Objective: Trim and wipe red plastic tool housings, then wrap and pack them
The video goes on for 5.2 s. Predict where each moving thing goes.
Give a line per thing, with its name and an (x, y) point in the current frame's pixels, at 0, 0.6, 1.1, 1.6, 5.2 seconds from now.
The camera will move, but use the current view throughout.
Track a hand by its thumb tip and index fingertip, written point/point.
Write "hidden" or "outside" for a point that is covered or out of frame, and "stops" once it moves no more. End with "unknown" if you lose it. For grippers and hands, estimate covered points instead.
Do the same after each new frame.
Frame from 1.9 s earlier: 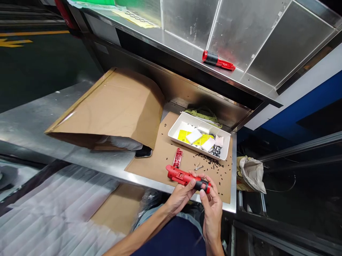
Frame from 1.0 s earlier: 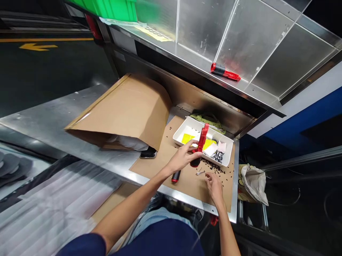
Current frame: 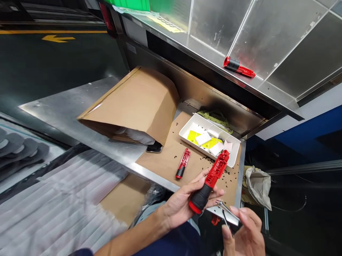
red housing with black grip: (210, 181) (213, 190) (214, 191) (216, 194) (170, 160)
red housing with black grip: (183, 164) (183, 164) (183, 164) (183, 164) (197, 181)
metal nail clippers: (227, 213) (218, 226) (217, 225) (225, 231) hidden
left hand: (206, 180)/(210, 170) (211, 192)/(217, 176) (212, 193)/(217, 176) (212, 190)/(220, 182) (190, 184)/(199, 179)
right hand: (222, 226)/(237, 217) (215, 233)/(225, 232) (214, 234)/(222, 233) (221, 243)/(231, 242) unknown

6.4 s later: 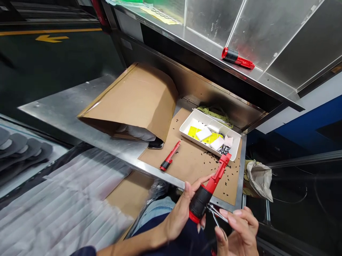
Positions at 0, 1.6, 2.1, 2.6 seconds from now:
red housing with black grip: (210, 188) hidden (270, 197) (231, 189)
metal nail clippers: (217, 214) hidden hidden (274, 239)

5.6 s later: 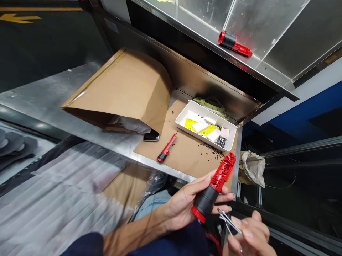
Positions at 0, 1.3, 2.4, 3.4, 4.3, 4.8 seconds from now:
metal nail clippers: hidden hidden (221, 210) (223, 214) (222, 213) (234, 216)

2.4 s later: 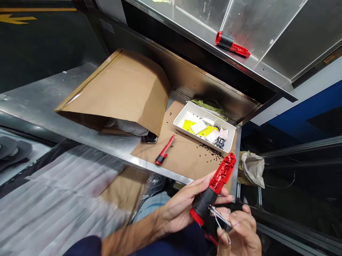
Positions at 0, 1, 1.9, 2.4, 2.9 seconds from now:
red housing with black grip: (214, 188) (215, 191) (214, 191) (212, 190) (195, 164)
metal nail clippers: (220, 217) (222, 221) (220, 220) (233, 223) hidden
left hand: (211, 180)/(224, 174) (212, 184)/(224, 175) (212, 184)/(223, 176) (211, 182)/(221, 177) (192, 160)/(196, 147)
right hand: (219, 231)/(225, 229) (222, 233)/(228, 236) (217, 234)/(227, 231) (238, 239)/(248, 235) (210, 163)/(214, 158)

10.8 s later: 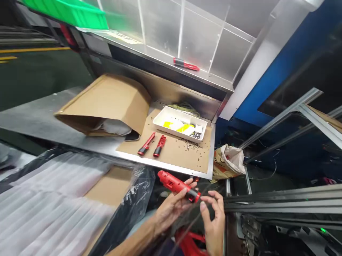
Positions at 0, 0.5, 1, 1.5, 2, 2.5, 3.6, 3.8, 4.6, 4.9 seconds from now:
red housing with black grip: (179, 186) (163, 165) (164, 154) (161, 145) (163, 144) (164, 131) (169, 130) (170, 129) (168, 129) (170, 130)
left hand: (188, 188)/(192, 180) (169, 162)/(175, 157) (168, 150)/(175, 148) (168, 143)/(172, 142) (168, 143)/(174, 141) (169, 130)/(173, 130) (168, 126)/(175, 129) (169, 126)/(174, 127) (166, 129)/(176, 127) (166, 128)/(178, 128)
right hand: (205, 200)/(202, 197) (176, 168)/(175, 169) (175, 157)/(176, 157) (173, 150)/(174, 152) (169, 147)/(171, 146) (183, 145)/(183, 147) (187, 147)/(188, 145) (185, 144)/(183, 146) unknown

